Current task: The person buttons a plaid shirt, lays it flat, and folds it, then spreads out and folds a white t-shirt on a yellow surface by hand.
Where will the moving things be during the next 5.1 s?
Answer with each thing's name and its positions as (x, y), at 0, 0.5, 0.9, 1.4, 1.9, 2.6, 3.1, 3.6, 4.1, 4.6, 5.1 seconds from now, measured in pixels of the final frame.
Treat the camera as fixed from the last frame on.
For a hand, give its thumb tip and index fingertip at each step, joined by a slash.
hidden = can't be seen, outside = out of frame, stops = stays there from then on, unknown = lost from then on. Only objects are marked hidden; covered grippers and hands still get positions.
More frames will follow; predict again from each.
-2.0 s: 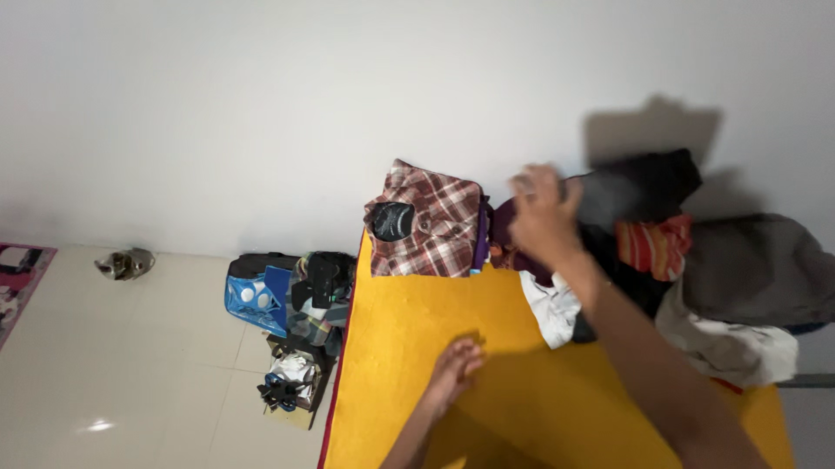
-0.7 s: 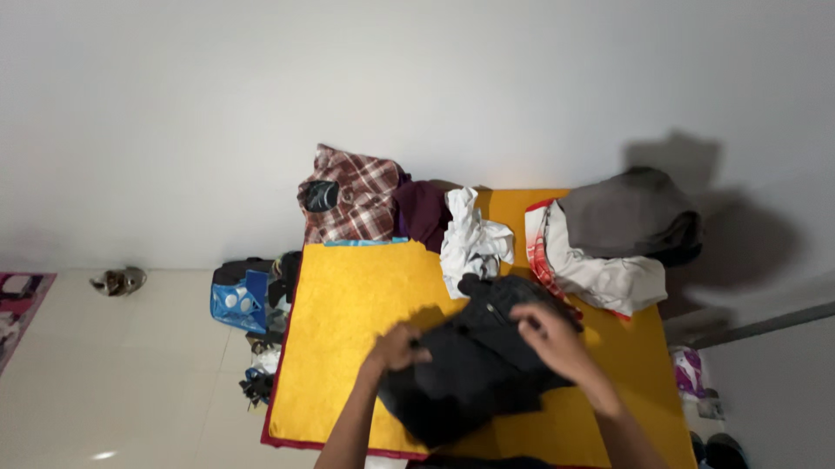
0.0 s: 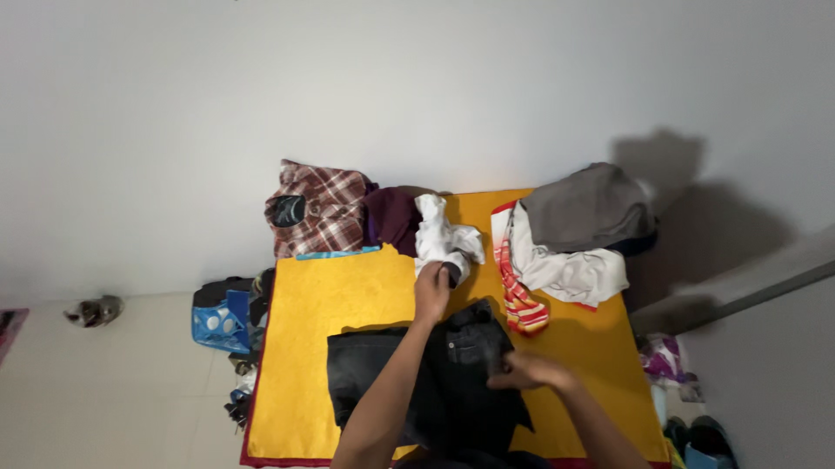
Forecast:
white printed t-shirt: (444, 242) (457, 295) (437, 294) (448, 306) (454, 305) (435, 352) (436, 342) (440, 322) (447, 332) (455, 333) (445, 358)
black denim jeans: (437, 380) (382, 408) stops
left hand: (444, 267)/(442, 263) (393, 256)/(392, 254) (455, 303)/(455, 298) (470, 335)/(468, 307) (404, 298)/(414, 299) (436, 405)/(429, 401) (452, 399)/(450, 406) (442, 339)/(443, 341) (462, 338)/(463, 334) (440, 330)/(441, 319) (460, 323)/(465, 327)
right hand: (494, 381)/(498, 355) (504, 299)/(505, 280) (465, 330)/(458, 295) (498, 300)/(481, 322) (546, 275)/(547, 291) (487, 377)/(494, 376) (463, 354)/(467, 350) (502, 314)/(500, 310) (506, 345)/(516, 348) (511, 342)/(518, 349) (459, 343)/(452, 301)

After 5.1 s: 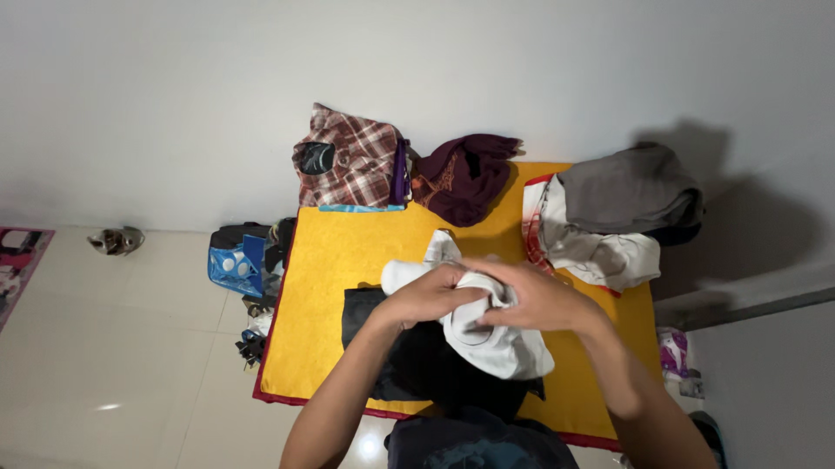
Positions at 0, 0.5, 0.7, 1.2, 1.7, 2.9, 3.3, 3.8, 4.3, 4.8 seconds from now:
white printed t-shirt: (483, 319) (487, 321) (487, 323) (483, 321) (481, 326) (321, 288) (323, 253) (427, 260) (473, 299) (515, 340)
black denim jeans: (433, 352) (433, 352) (433, 352) (433, 352) (433, 352) (462, 351) (548, 195) (548, 183) stops
left hand: (481, 294)/(485, 299) (444, 290)/(447, 279) (458, 306)/(467, 311) (472, 313)/(476, 311) (469, 320)/(468, 322) (273, 298)/(226, 278) (278, 302)/(222, 285) (445, 315)/(402, 252) (360, 265)/(324, 271) (492, 320)/(498, 281)
right hand: (481, 312)/(479, 271) (536, 299)/(523, 298) (555, 283)/(532, 282) (538, 307)/(526, 290) (519, 322)/(512, 313) (500, 335)/(496, 301) (590, 196)/(618, 167) (458, 323)/(457, 276) (557, 299)/(532, 290) (542, 323)/(516, 295)

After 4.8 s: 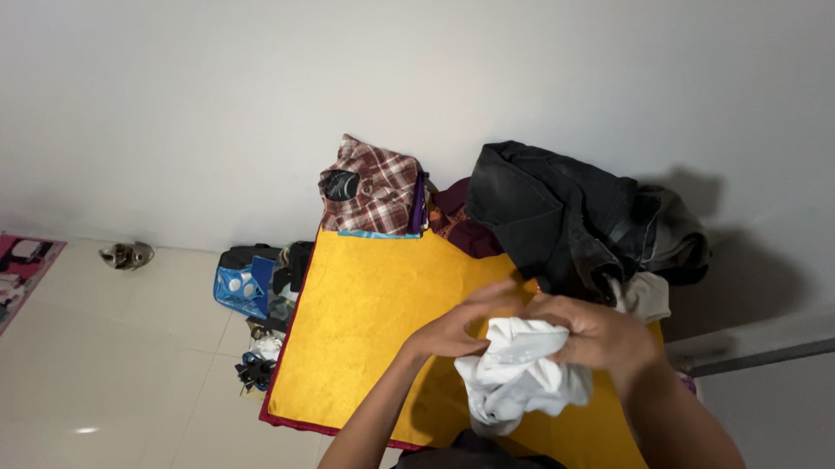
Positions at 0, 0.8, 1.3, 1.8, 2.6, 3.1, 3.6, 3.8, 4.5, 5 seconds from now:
white printed t-shirt: (519, 370) (514, 334) (478, 203) (478, 199) (471, 269) (484, 299) (494, 309) (497, 309) (484, 330) (491, 335)
left hand: (496, 349)/(503, 310) (396, 299)/(398, 284) (325, 180)/(319, 187) (295, 136)/(296, 133) (297, 234)/(296, 252) (329, 268)/(310, 286) (316, 285)/(320, 276) (418, 301)/(422, 270) (477, 284)/(480, 289) (454, 293)/(443, 276)
right hand: (547, 353)/(522, 324) (626, 324)/(589, 304) (659, 148)/(646, 146) (658, 91)/(640, 105) (676, 216)/(667, 208) (695, 261)/(700, 266) (680, 260)/(688, 267) (593, 231)/(602, 228) (490, 292)/(496, 268) (531, 263)/(522, 273)

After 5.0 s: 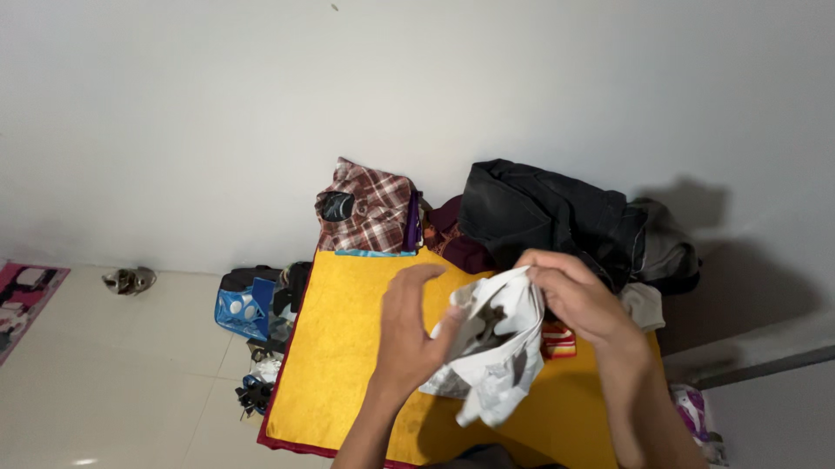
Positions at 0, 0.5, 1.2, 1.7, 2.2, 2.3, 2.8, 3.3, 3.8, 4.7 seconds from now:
white printed t-shirt: (493, 345) (493, 344) (499, 353) (502, 341) (497, 346) (497, 348) (504, 451) (496, 353) (476, 339) (471, 343)
left hand: (454, 304)/(443, 287) (433, 290)/(441, 319) (404, 272)/(421, 294) (407, 286)/(437, 280) (409, 286)/(432, 281) (402, 299)/(422, 291) (395, 392)/(391, 375) (409, 245)/(401, 235) (385, 322)/(383, 308) (390, 290)/(391, 297)
right hand: (531, 272)/(522, 283) (534, 301)/(527, 293) (575, 284)/(569, 308) (562, 262)/(546, 271) (554, 270)/(546, 286) (555, 280)/(549, 298) (532, 318)/(521, 310) (559, 243)/(552, 216) (561, 287)/(562, 284) (537, 246)/(541, 261)

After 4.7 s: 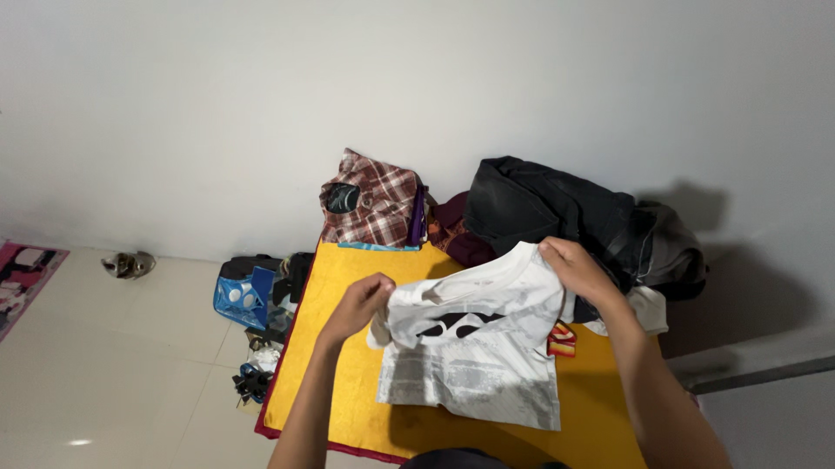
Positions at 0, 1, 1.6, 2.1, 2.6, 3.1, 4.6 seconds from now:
white printed t-shirt: (472, 341) (482, 355) (475, 353) (476, 334) (477, 332) (479, 361) (478, 355)
left hand: (392, 288)/(393, 295) (478, 290)/(477, 296) (452, 272)/(457, 280) (382, 314)/(377, 275) (371, 291)/(366, 287) (458, 307)/(439, 299) (453, 300)/(452, 299)
right hand: (540, 245)/(543, 260) (502, 282)/(505, 283) (488, 301)/(494, 289) (573, 259)/(569, 265) (583, 237)/(575, 243) (466, 305)/(467, 296) (489, 277)/(484, 271)

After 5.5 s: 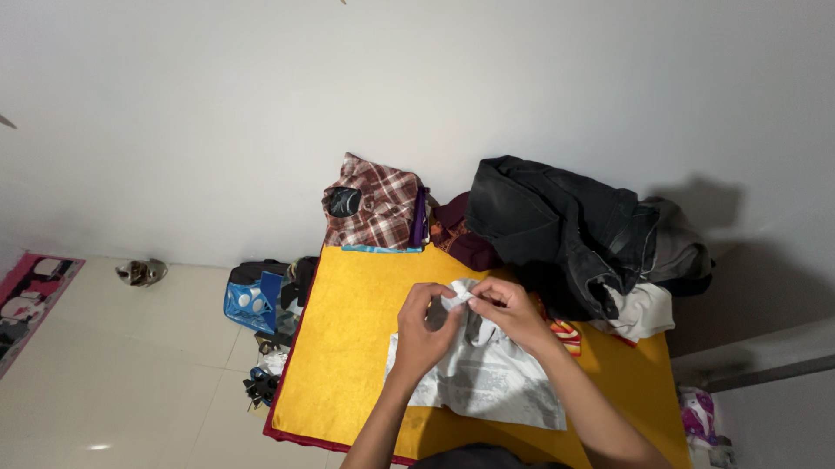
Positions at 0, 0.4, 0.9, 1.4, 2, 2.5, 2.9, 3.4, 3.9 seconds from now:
white printed t-shirt: (480, 362) (478, 360) (483, 363) (485, 359) (484, 363) (481, 364) (467, 340) (472, 320) (477, 355)
left hand: (456, 306)/(450, 297) (446, 300)/(445, 298) (480, 313)/(479, 300) (473, 311)/(471, 291) (481, 310)/(477, 304) (470, 305)/(467, 297) (337, 310)/(330, 300) (324, 275)/(322, 277) (466, 297)/(464, 307)
right hand: (471, 304)/(469, 302) (476, 293)/(469, 291) (490, 289)/(485, 285) (501, 303)/(496, 307) (503, 302)/(499, 295) (486, 305)/(490, 298) (554, 259)/(552, 258) (603, 215)/(603, 231) (481, 280)/(484, 276)

